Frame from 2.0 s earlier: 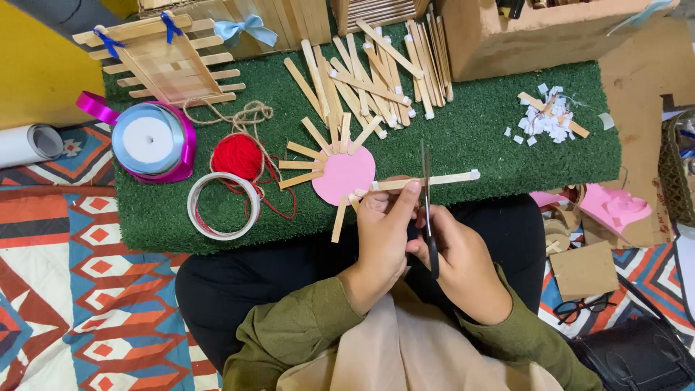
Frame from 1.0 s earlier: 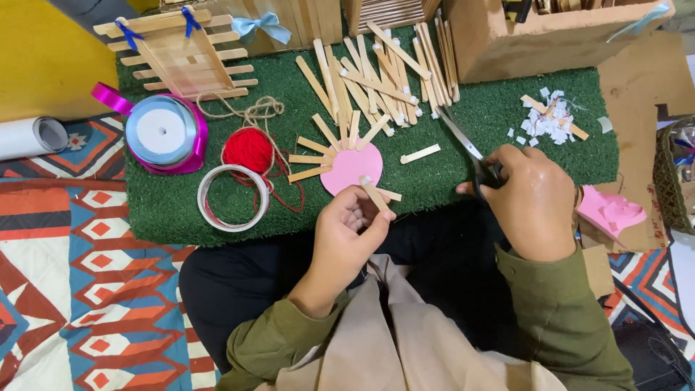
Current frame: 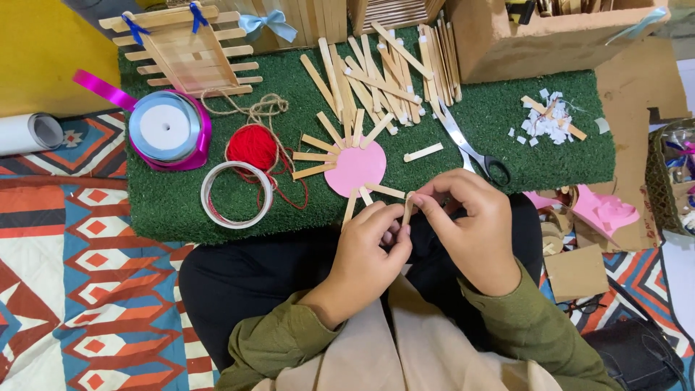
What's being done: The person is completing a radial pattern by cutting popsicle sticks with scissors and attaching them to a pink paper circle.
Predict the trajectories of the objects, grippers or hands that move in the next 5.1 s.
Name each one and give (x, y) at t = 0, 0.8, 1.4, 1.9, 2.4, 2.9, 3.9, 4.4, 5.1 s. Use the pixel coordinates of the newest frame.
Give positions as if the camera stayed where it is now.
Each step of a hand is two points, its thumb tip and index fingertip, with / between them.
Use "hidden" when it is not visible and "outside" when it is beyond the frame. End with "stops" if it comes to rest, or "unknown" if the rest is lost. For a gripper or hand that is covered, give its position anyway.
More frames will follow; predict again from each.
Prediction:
popsicle stick piece: (407, 212) (409, 215) (384, 212) (385, 214) (389, 213) (386, 217) (376, 214) stops
left hand: (407, 226)/(410, 221) (391, 226)/(403, 205) (385, 209)/(381, 209) (386, 209)/(385, 208) (388, 208)/(390, 205) (386, 214)/(385, 216) (392, 209)/(392, 212) (388, 211)/(388, 220) (394, 214)/(391, 225)
right hand: (417, 194)/(421, 197) (426, 202)/(428, 198) (413, 207)/(419, 190) (405, 213)/(408, 210) (414, 212)/(407, 222) (406, 213)/(412, 214) (398, 212)/(402, 211) (405, 214)/(401, 216) (402, 208)/(402, 213)

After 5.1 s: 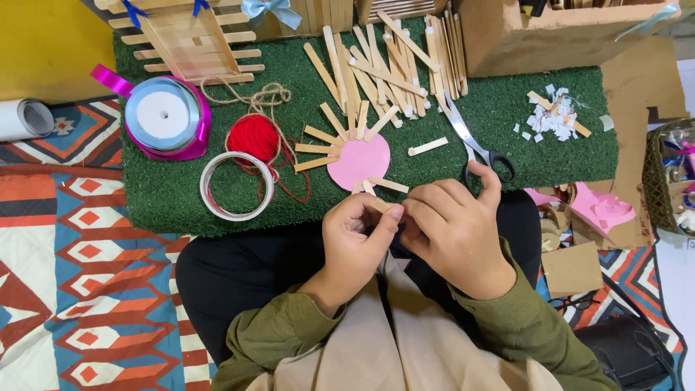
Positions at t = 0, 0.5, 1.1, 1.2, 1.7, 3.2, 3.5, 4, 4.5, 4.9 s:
popsicle stick piece: (381, 205) (381, 207) (383, 207) (383, 208) (384, 208) (388, 203) (350, 183) (314, 166) (346, 167) (381, 181)
left hand: (397, 208)/(394, 219) (401, 212)/(396, 221) (396, 202)/(396, 211) (399, 203)/(398, 211) (398, 204)/(398, 210) (395, 202)/(406, 201) (357, 193)/(347, 177) (318, 175)/(308, 169) (340, 179)/(337, 167) (373, 197)/(370, 187)
right hand: (406, 202)/(406, 208) (408, 206)/(408, 208) (409, 210)/(409, 212) (408, 209)/(409, 213) (422, 197)/(416, 196) (455, 186)/(450, 193) (569, 139)/(567, 122) (570, 134)/(585, 122) (565, 136)/(581, 125) (501, 158)/(514, 115)

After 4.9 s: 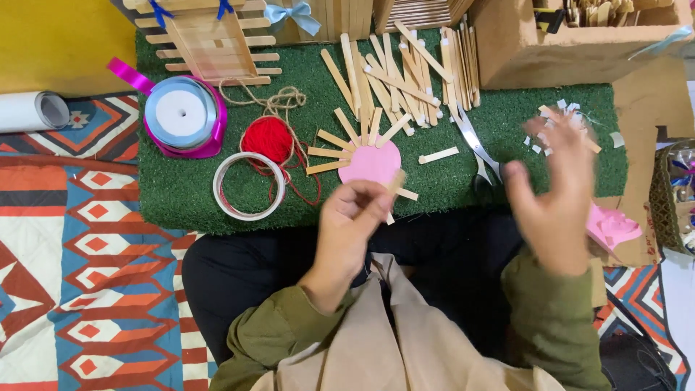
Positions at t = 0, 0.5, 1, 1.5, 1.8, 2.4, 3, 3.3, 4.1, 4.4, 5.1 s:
pink paper circle with radiating sticks: (370, 165) (370, 165) (376, 161) (375, 176) (375, 180) (380, 184) (376, 181) (377, 180) (380, 179) (379, 178) (389, 183)
popsicle stick piece: (393, 187) (403, 190) (414, 194) (426, 197) (414, 205) (411, 207) (433, 197) (427, 204) (423, 209) (430, 198) (409, 205)
left hand: (385, 203)/(382, 192) (356, 183)/(341, 192) (360, 180)/(345, 179) (364, 185)/(347, 150) (390, 209)/(354, 156) (384, 206)/(362, 165) (385, 207)/(358, 160) (383, 203)/(353, 163) (388, 202)/(358, 166) (385, 199)/(361, 166) (394, 208)/(373, 172)
right hand: (512, 169)/(526, 129) (435, 193)/(438, 197) (415, 181)/(412, 187) (420, 207)/(424, 200) (413, 209)/(413, 206) (416, 211)/(412, 209) (422, 205)/(421, 198) (409, 209)/(408, 213) (408, 213)/(406, 216) (417, 210)/(428, 190) (415, 203)/(413, 213)

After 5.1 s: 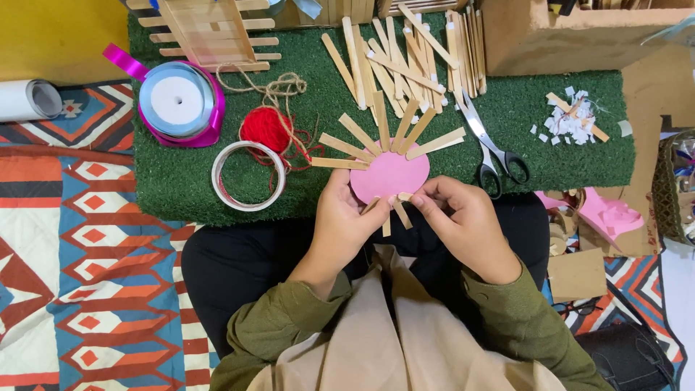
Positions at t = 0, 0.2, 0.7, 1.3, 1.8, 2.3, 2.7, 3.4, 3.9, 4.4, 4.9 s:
pink paper circle with radiating sticks: (390, 175) (390, 175) (393, 173) (390, 177) (397, 184) (394, 179) (396, 181) (375, 158) (362, 155) (352, 152) (335, 137)
popsicle stick piece: (410, 198) (411, 196) (414, 195) (408, 198) (415, 204) (423, 202) (423, 201) (416, 178) (404, 175) (396, 169) (382, 136)
left hand: (395, 200)/(373, 164) (397, 199)/(375, 162) (390, 198)/(376, 165) (400, 200)/(376, 165) (400, 207)/(382, 169) (393, 203)/(381, 170) (393, 200)/(387, 174) (363, 178)/(366, 164) (348, 177)/(344, 157) (341, 174)/(340, 151) (340, 170)/(334, 143)
right hand: (417, 196)/(415, 206) (417, 196)/(415, 206) (420, 191)/(420, 204) (412, 197)/(416, 210) (408, 198)/(413, 198) (428, 193)/(418, 194) (411, 197)/(418, 196) (535, 191)/(481, 135) unknown

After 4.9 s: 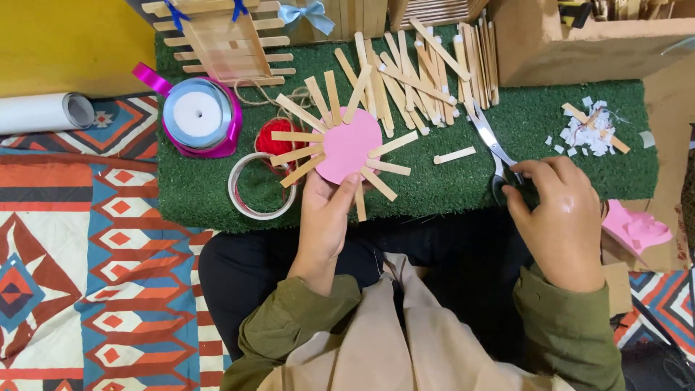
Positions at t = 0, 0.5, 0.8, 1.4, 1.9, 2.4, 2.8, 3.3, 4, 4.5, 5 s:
pink paper circle with radiating sticks: (347, 146) (396, 173) (401, 173) (356, 144) (358, 143) (358, 141) (357, 142) (389, 150) (427, 128) (389, 162) (394, 160)
popsicle stick piece: (393, 144) (438, 182) (444, 182) (399, 154) (400, 153) (402, 144) (399, 142) (433, 149) (478, 131) (438, 153) (445, 158)
left hand: (353, 177)/(347, 152) (390, 204)/(393, 182) (393, 197)/(395, 184) (350, 170)/(342, 149) (349, 168)/(343, 146) (348, 174)/(341, 143) (350, 176)/(345, 147) (379, 188)/(375, 158) (279, 160)/(263, 121) (356, 177)/(346, 154) (331, 185)/(345, 148)
right hand: (513, 190)/(519, 167) (425, 193)/(435, 175) (422, 187)/(432, 182) (444, 191)/(439, 183) (414, 196)/(408, 187) (344, 267)/(337, 246) (356, 273)/(342, 255) (427, 185)/(430, 158) (448, 146)/(462, 129) (415, 172)/(426, 152) (439, 156)/(443, 154)

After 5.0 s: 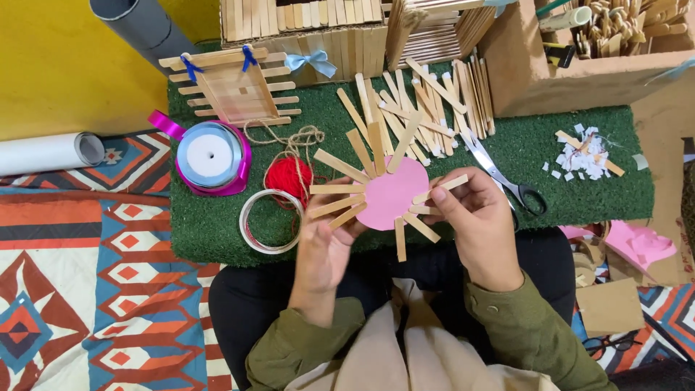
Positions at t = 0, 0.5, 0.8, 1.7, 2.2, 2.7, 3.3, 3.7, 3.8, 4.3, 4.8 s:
pink paper circle with radiating sticks: (392, 193) (371, 206) (368, 207) (382, 207) (387, 202) (384, 201) (389, 195) (378, 205) (377, 205) (377, 205) (372, 201)
popsicle stick piece: (441, 189) (420, 210) (415, 216) (424, 220) (430, 217) (425, 215) (425, 212) (416, 220) (415, 221) (413, 219) (413, 214)
left hand: (333, 220)/(345, 182) (391, 221)/(372, 197) (390, 223)/(367, 198) (398, 224)/(384, 203) (393, 225)/(386, 210) (388, 220)/(383, 208) (369, 210)/(381, 210) (399, 224)/(382, 201) (398, 223)/(381, 200) (398, 224)/(381, 199) (389, 219)/(377, 195)
right hand: (435, 188)/(439, 185) (413, 208)/(422, 209) (411, 210)/(420, 219) (401, 220)/(402, 221) (404, 215)/(405, 220) (397, 210)/(396, 211) (420, 207)/(422, 214) (406, 212)/(412, 222) (408, 213)/(412, 223) (406, 212)/(409, 220) (431, 201)/(419, 186)

